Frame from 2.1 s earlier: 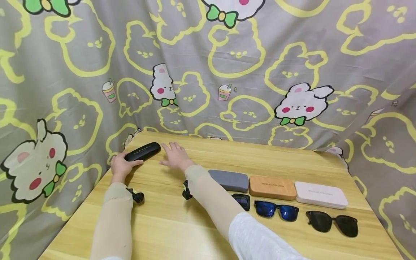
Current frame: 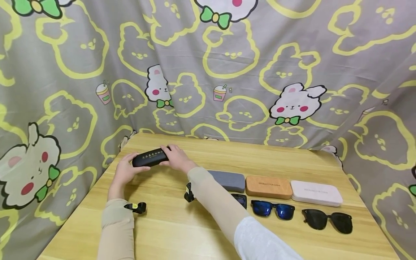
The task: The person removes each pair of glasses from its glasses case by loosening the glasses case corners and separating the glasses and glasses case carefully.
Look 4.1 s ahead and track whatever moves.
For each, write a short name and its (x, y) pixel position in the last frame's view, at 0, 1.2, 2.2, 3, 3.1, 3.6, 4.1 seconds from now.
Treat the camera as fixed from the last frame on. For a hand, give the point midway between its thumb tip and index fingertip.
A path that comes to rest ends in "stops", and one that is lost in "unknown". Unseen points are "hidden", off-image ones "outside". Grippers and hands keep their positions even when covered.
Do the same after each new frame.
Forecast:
black glasses case with gold lettering: (151, 157) (163, 161) (172, 169) (177, 174) stops
left hand: (142, 161) (153, 161) (165, 170) (169, 174) stops
right hand: (158, 154) (170, 160) (178, 171) (183, 177) stops

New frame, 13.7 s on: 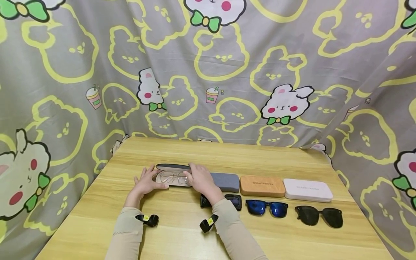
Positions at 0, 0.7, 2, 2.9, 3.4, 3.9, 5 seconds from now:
right hand: (186, 168) (187, 166) (185, 176) (186, 179) stops

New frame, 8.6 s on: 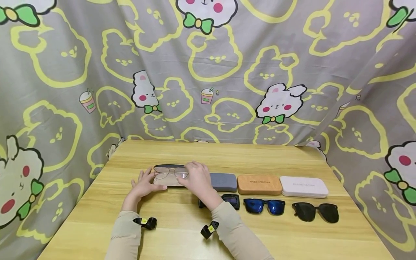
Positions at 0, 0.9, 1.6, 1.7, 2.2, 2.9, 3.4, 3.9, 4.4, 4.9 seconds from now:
thin wire-frame clear glasses: (171, 173) (172, 175) (171, 178) (171, 178) (170, 184) (171, 191) (172, 193) (172, 195) stops
right hand: (180, 173) (181, 175) (180, 177) (180, 178) (179, 185) (180, 193) (181, 195) (180, 197) (179, 198) (179, 200)

